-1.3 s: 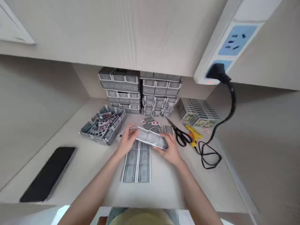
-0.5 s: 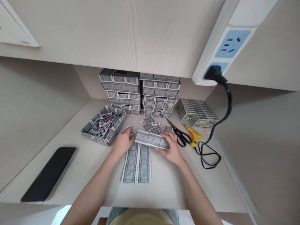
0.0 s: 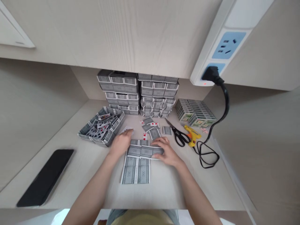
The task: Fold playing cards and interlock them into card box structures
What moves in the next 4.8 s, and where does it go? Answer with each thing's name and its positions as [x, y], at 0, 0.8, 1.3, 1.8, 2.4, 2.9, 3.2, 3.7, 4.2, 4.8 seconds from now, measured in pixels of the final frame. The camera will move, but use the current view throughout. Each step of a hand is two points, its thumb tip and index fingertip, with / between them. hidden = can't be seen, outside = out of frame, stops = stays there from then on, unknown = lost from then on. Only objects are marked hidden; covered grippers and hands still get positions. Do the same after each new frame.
long strip of interlocked grey cards: [150, 151] [146, 156] stops
folded grey-backed card: [167, 131] [166, 132] [159, 132] [149, 140] [150, 141] [148, 142] [151, 144] [154, 148] [155, 148] [158, 151]
clubs playing card: [128, 131] [135, 132] [140, 135] [138, 135] [139, 135] [141, 137] [143, 138] [146, 144] stops
left hand: [128, 137]/[133, 130] [133, 136]/[141, 133] [135, 137]/[139, 140] [136, 138]/[140, 141] [136, 138]/[139, 141] [139, 141]/[142, 144] [141, 143]/[144, 147] [144, 145]/[146, 149] [144, 148]/[152, 144] [145, 155]/[158, 152]
right hand: [152, 157]/[152, 145] [166, 139]/[170, 130] [161, 142]/[166, 130] [154, 149]/[156, 135] [155, 148]/[156, 135] [152, 150]/[155, 136] [150, 151]/[153, 137] [149, 154]/[153, 137] [151, 152]/[154, 136] [150, 155]/[152, 137]

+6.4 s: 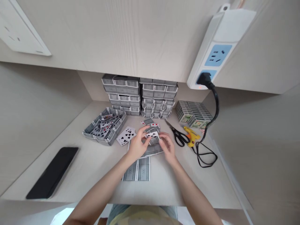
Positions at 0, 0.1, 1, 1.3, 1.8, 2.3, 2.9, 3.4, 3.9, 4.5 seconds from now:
folded grey-backed card: [154, 140] [154, 141] [144, 142] [143, 146] [144, 148] [145, 145] [147, 138] [147, 139] stops
clubs playing card: [152, 134] [154, 137] [148, 137] [148, 138] [149, 141] [152, 139] [156, 135] [155, 136] [155, 137] hidden
folded grey-backed card: hidden hidden [155, 136] [159, 136] [162, 137] [163, 138] [166, 135] [165, 135] [164, 136] [159, 139]
left hand: [151, 139]/[150, 129] [149, 140]/[152, 136] [140, 137]/[144, 134] [146, 137]/[145, 131] [145, 138]/[148, 134] [147, 138]/[148, 134] [150, 140]/[147, 133] [150, 141]/[150, 132] stops
right hand: [160, 142]/[159, 137] [160, 140]/[158, 139] [152, 144]/[151, 139] [158, 140]/[159, 134] [162, 138]/[165, 137] [159, 140]/[160, 137] [166, 134]/[163, 134] [165, 135]/[162, 136] [163, 137]/[161, 139] [160, 139]/[157, 143]

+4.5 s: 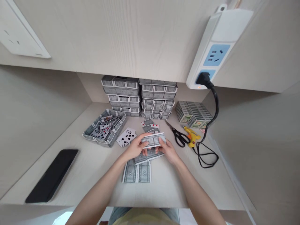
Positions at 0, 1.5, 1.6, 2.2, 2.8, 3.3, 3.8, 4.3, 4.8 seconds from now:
folded grey-backed card: [148, 141] [153, 133] [152, 131] [154, 130] [151, 140] [143, 137] stops
clubs playing card: hidden hidden hidden [157, 142] [158, 147] [168, 133] [165, 135] stops
folded grey-backed card: [159, 139] [162, 135] [162, 134] [165, 135] [160, 137] [153, 135] stops
left hand: [150, 143]/[151, 134] [143, 141]/[149, 138] [149, 146]/[156, 143] [150, 145]/[154, 136] [151, 147]/[155, 135] [144, 143]/[148, 131] stops
right hand: [160, 139]/[157, 143] [164, 136]/[160, 136] [163, 136]/[157, 136] [162, 139]/[161, 136] [158, 144]/[159, 137] [171, 134]/[172, 134] [169, 135]/[169, 134] [171, 134]/[171, 132] [167, 136]/[167, 134]

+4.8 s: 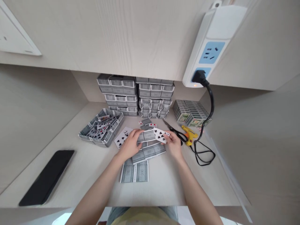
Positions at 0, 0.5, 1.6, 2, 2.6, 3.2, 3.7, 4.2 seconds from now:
folded grey-backed card: [140, 137] [139, 137] [141, 140] [142, 142] [136, 137] [130, 131] [133, 133] [132, 132]
clubs playing card: [161, 136] [159, 138] [159, 142] [159, 142] [160, 143] [144, 121] [147, 124] [145, 123]
folded grey-backed card: [149, 136] [147, 136] [149, 141] [150, 142] [152, 143] [137, 126] [139, 129] [138, 128]
left hand: [141, 143]/[146, 132] [142, 143]/[145, 132] [142, 146]/[148, 135] [144, 147]/[149, 136] [147, 148]/[151, 137] [136, 134]/[132, 124] stops
right hand: [164, 135]/[164, 133] [163, 137]/[161, 135] [161, 139]/[159, 138] [160, 139]/[158, 138] [160, 139]/[158, 139] [158, 133]/[157, 131] [145, 132]/[149, 126] [149, 135]/[153, 125]

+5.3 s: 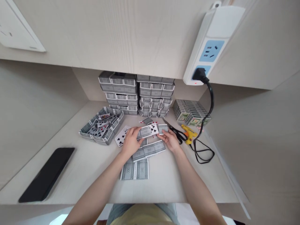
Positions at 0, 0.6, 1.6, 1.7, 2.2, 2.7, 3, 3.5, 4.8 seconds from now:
folded grey-backed card: [140, 134] [141, 136] [142, 138] [141, 139] [141, 136] [143, 137] [143, 134] [143, 131] [148, 129]
folded grey-backed card: [146, 132] [148, 134] [149, 137] [149, 137] [148, 136] [150, 136] [153, 133] [153, 132] [157, 134]
folded grey-backed card: [163, 129] [164, 131] [159, 134] [159, 135] [159, 134] [160, 135] [162, 133] [164, 134] [160, 139]
clubs playing card: [122, 136] [122, 136] [122, 136] [122, 136] [122, 136] [122, 136] [122, 136] hidden [131, 132]
left hand: [142, 138]/[143, 128] [143, 140]/[145, 130] [145, 143]/[147, 132] [145, 143]/[148, 133] [144, 140]/[147, 130] [145, 143]/[148, 132] [146, 141]/[144, 127] [132, 130]/[132, 122] [134, 136]/[131, 128]
right hand: [162, 131]/[163, 130] [162, 132]/[162, 130] [158, 135]/[157, 134] [157, 135]/[157, 135] [160, 133]/[159, 134] [158, 136]/[159, 132] [158, 135]/[160, 129] [165, 130]/[165, 129] [162, 134]/[162, 131]

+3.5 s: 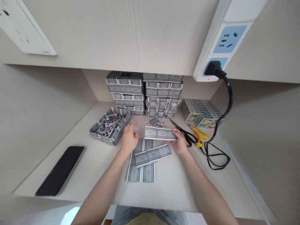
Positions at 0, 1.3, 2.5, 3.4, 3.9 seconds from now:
long strip of interlocked grey cards: [153, 155] [153, 155] [153, 155] [162, 147] [158, 139]
folded grey-backed card: [150, 133] [157, 128] stops
folded grey-backed card: [172, 135] [167, 141] [177, 143] stops
clubs playing card: hidden [137, 133] [155, 143] [172, 130] [171, 130]
left hand: [138, 131]/[138, 123] [140, 136]/[137, 129] [160, 152]/[161, 137] [156, 152]/[162, 140] [153, 143]/[158, 137]
right hand: [173, 132]/[172, 130] [169, 135]/[169, 132] [156, 142]/[157, 145] [176, 130]/[174, 132] [175, 133]/[176, 133]

